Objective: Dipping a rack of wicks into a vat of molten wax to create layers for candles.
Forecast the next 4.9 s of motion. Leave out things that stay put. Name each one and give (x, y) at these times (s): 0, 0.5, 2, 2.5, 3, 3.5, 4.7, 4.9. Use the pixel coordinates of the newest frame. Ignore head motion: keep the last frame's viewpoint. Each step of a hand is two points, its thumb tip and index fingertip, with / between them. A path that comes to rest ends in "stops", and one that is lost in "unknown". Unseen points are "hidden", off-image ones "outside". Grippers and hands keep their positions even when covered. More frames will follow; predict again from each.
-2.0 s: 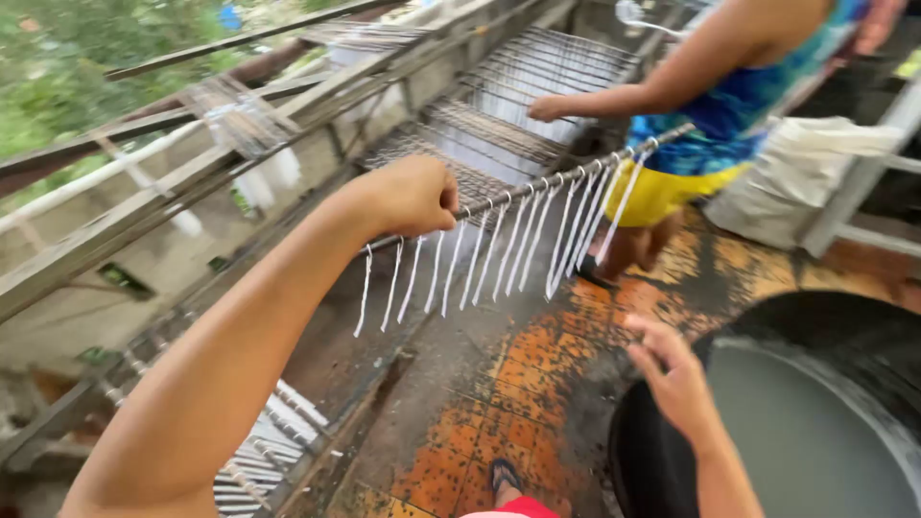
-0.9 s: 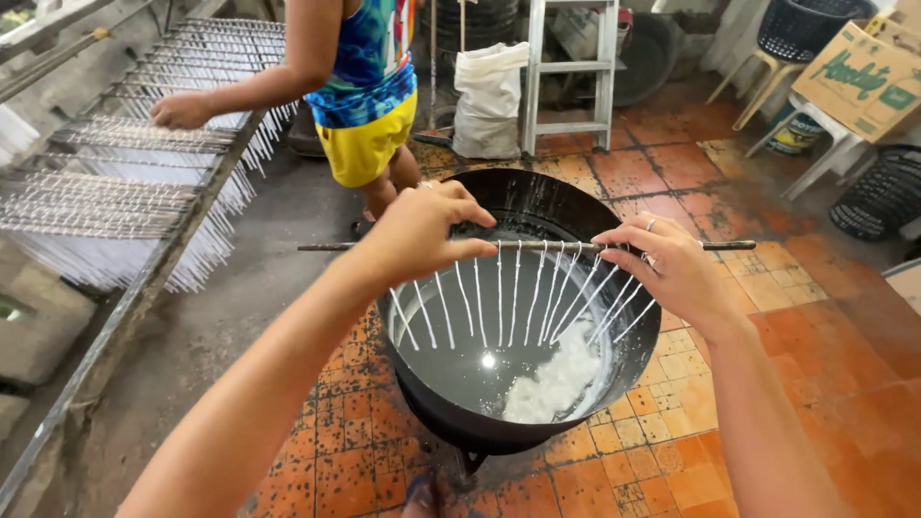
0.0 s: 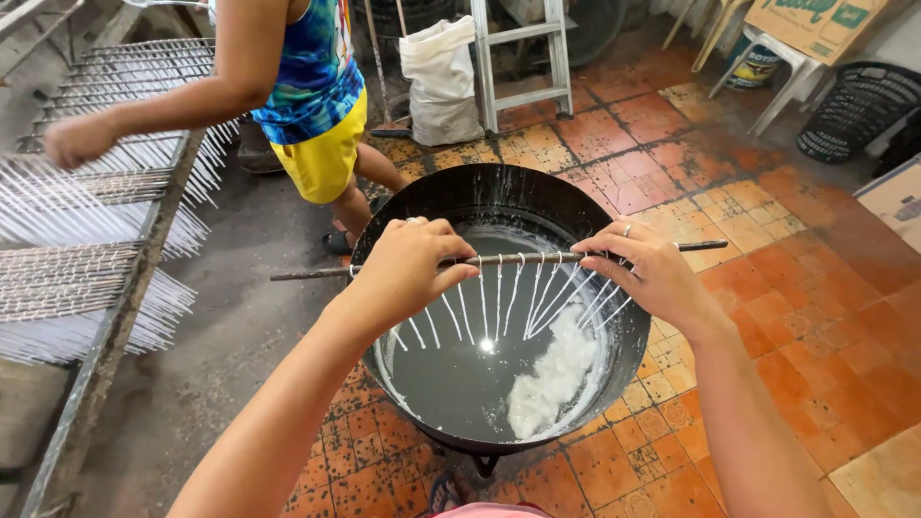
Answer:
wooden rod with hanging white wicks: (501, 259) (503, 264) (539, 261) (516, 269) (505, 275) (500, 277) (474, 290) (475, 309)
left hand: (474, 273)/(471, 256) (484, 271)/(478, 262) (519, 275)/(511, 271) (499, 280)/(490, 278) (492, 284)/(485, 280) (494, 282)/(486, 280) (462, 299)/(458, 297) (465, 318)/(461, 318)
right hand: (583, 263)/(581, 253) (569, 300)/(581, 280) (658, 234)/(653, 212) (617, 246)/(609, 230) (579, 263)/(576, 253) (627, 258)/(618, 241) (578, 345)/(576, 336) (576, 338)/(575, 333)

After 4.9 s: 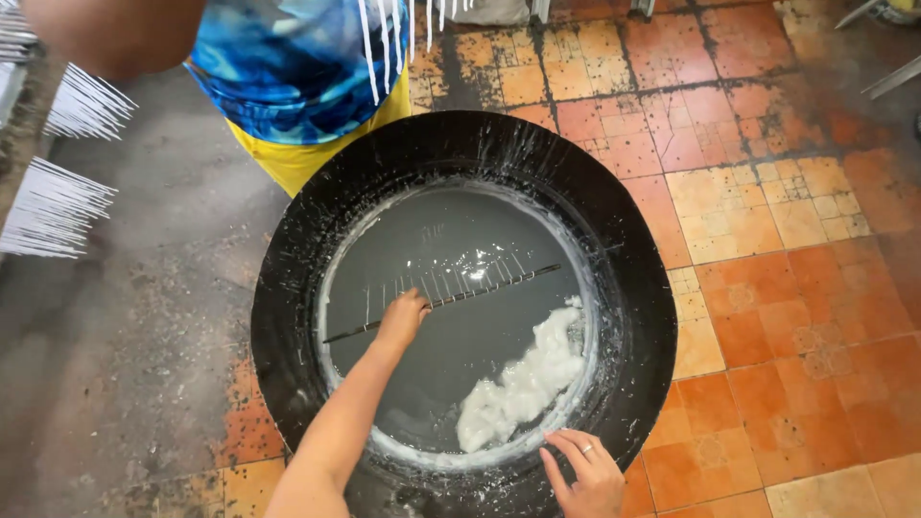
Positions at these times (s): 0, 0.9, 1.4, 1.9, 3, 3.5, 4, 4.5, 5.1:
wooden rod with hanging white wicks: (443, 302) (453, 311) (454, 292) (461, 338) (462, 509) outside outside outside outside
left hand: (428, 311)/(424, 309) (435, 320)/(434, 323) (435, 305)/(433, 303) (420, 356)/(411, 349) outside/(390, 512) outside outside outside outside
right hand: (544, 446)/(546, 436) (546, 434)/(545, 433) (545, 449)/(546, 439) (593, 382)/(592, 354) (538, 457)/(541, 411) (522, 472)/(518, 418) outside outside outside

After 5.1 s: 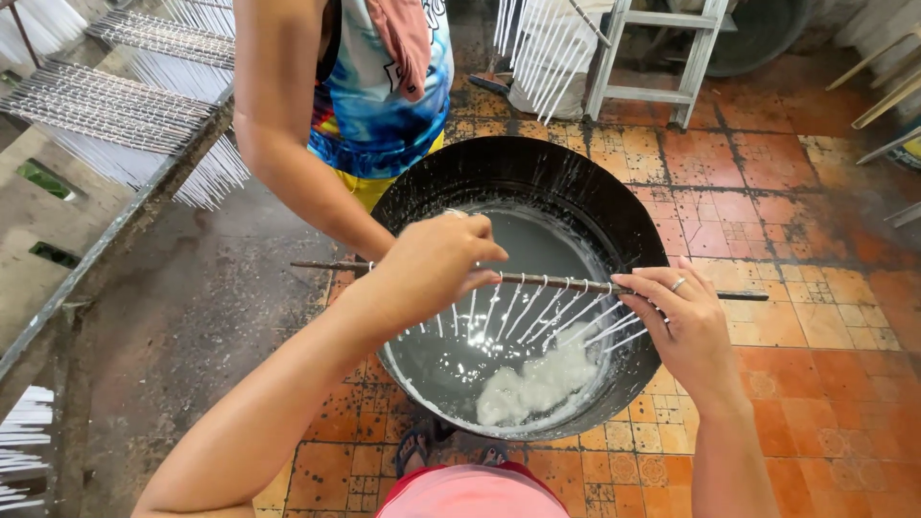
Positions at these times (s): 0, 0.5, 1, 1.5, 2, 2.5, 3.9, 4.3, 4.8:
wooden rod with hanging white wicks: (527, 279) (515, 307) (504, 260) (488, 289) (486, 307) (485, 288) (521, 275) (525, 292) (533, 311)
left hand: (492, 280)/(490, 268) (502, 315)/(495, 308) (491, 266)/(487, 262) (476, 292)/(472, 291) (474, 312)/(472, 310) (474, 294)/(468, 294) (499, 282)/(492, 275) (509, 300)/(501, 291) (519, 319)/(509, 313)
right hand: (625, 296)/(619, 281) (623, 329)/(629, 310) (547, 390)/(548, 375) (556, 380)/(558, 353) (556, 376)/(544, 357) (555, 370)/(545, 362) (584, 292)/(574, 271) (583, 307)/(575, 289) (631, 335)/(639, 349)

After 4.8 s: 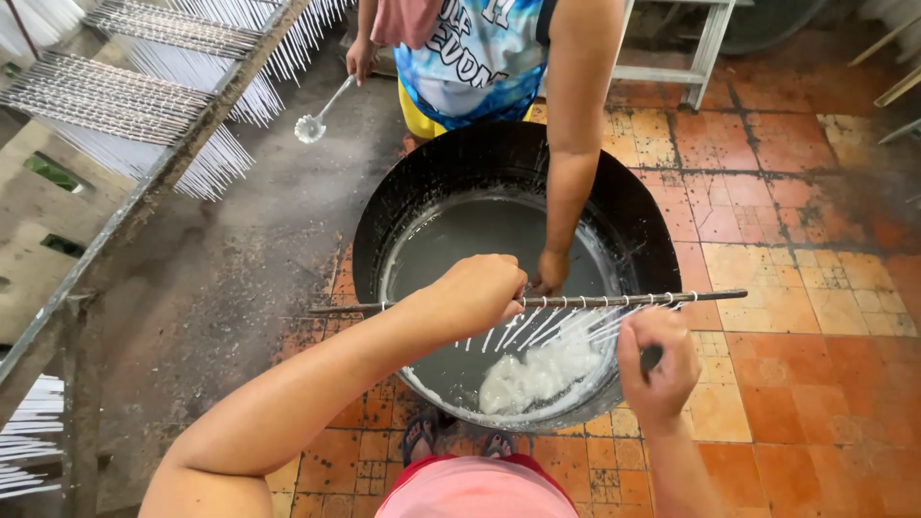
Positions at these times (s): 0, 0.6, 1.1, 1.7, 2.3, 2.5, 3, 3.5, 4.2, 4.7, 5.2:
wooden rod with hanging white wicks: (530, 302) (528, 317) (505, 257) (496, 305) (493, 296) (495, 258) (515, 196) (534, 248) (535, 263) (498, 227) (492, 294)
left hand: (515, 310)/(504, 304) (519, 323)/(507, 320) (476, 269)/(492, 263) (486, 311)/(486, 307) (477, 301)/(480, 301) (489, 262)/(483, 261) (500, 201)/(500, 193) (514, 254)/(509, 243) (510, 271)/(504, 260) (483, 230)/(483, 228) (473, 299)/(478, 295)
right hand: (628, 327)/(636, 342) (549, 390)/(537, 379) (543, 372)/(555, 395) (547, 383)/(536, 371) (547, 378)/(539, 364) (549, 374)/(538, 362) (631, 237)/(628, 217) (609, 270)/(609, 250) (604, 275)/(600, 257) (555, 364)/(555, 345) (560, 340)/(557, 334)

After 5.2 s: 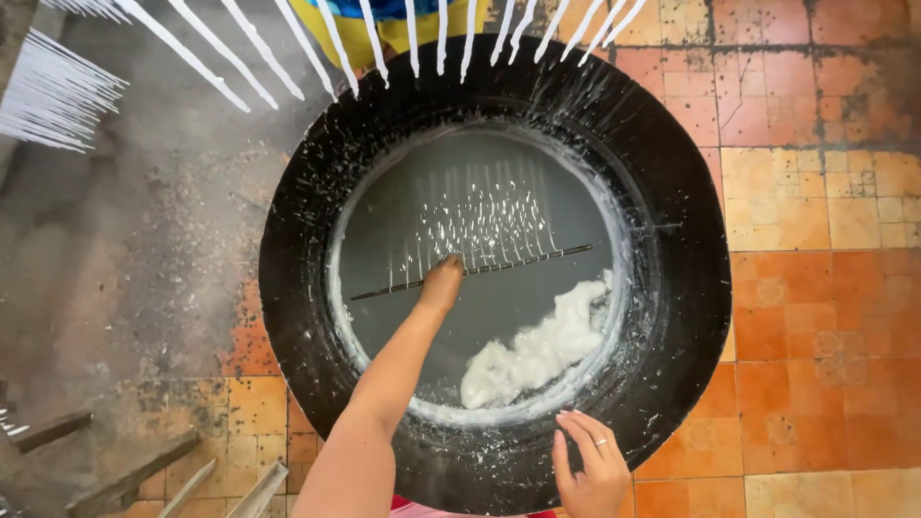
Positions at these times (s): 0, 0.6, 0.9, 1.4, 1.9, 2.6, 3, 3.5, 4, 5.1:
wooden rod with hanging white wicks: (472, 272) (471, 269) (482, 257) (511, 433) (527, 500) (543, 477) (482, 293) (474, 276) (473, 284) (513, 487)
left hand: (449, 279)/(455, 275) (446, 279)/(456, 274) (454, 263)/(457, 264) (490, 428)/(471, 421) (496, 497)/(477, 499) (522, 492)/(504, 476) (474, 302)/(462, 299) (464, 283)/(456, 280) (462, 292)/(457, 290) (487, 470)/(468, 460)
right hand: (562, 429)/(558, 418) (567, 435)/(558, 426) (549, 449)/(557, 422) (809, 476)/(834, 464) outside outside (556, 478)/(559, 446) (561, 449)/(557, 434) (559, 438)/(551, 430) outside

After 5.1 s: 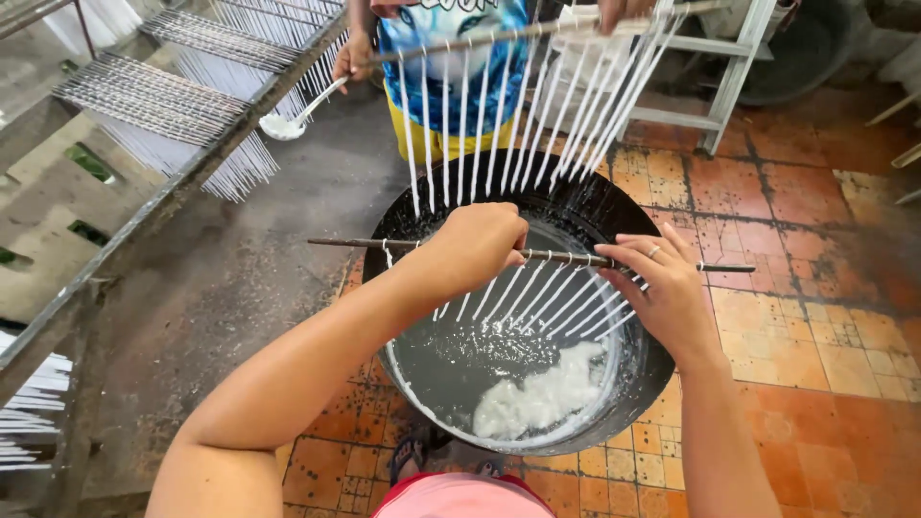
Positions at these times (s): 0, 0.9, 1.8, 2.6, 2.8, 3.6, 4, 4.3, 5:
wooden rod with hanging white wicks: (531, 255) (544, 287) (522, 347) (499, 301) (497, 317) (506, 256) (517, 231) (521, 252) (519, 274)
left hand: (518, 259)/(510, 250) (478, 287)/(475, 269) (522, 353)/(509, 345) (485, 304)/(491, 303) (493, 320)/(495, 315) (505, 258)/(498, 255) (517, 239)/(512, 224) (515, 263)/(510, 248) (515, 282)/(507, 271)
right hand: (598, 274)/(598, 253) (609, 304)/(610, 287) (596, 379)/(609, 366) (564, 370)/(566, 390) (563, 365)/(566, 382) (557, 406)/(567, 413) (613, 294)/(621, 283) (619, 276)/(621, 256) (620, 298)/(617, 281)

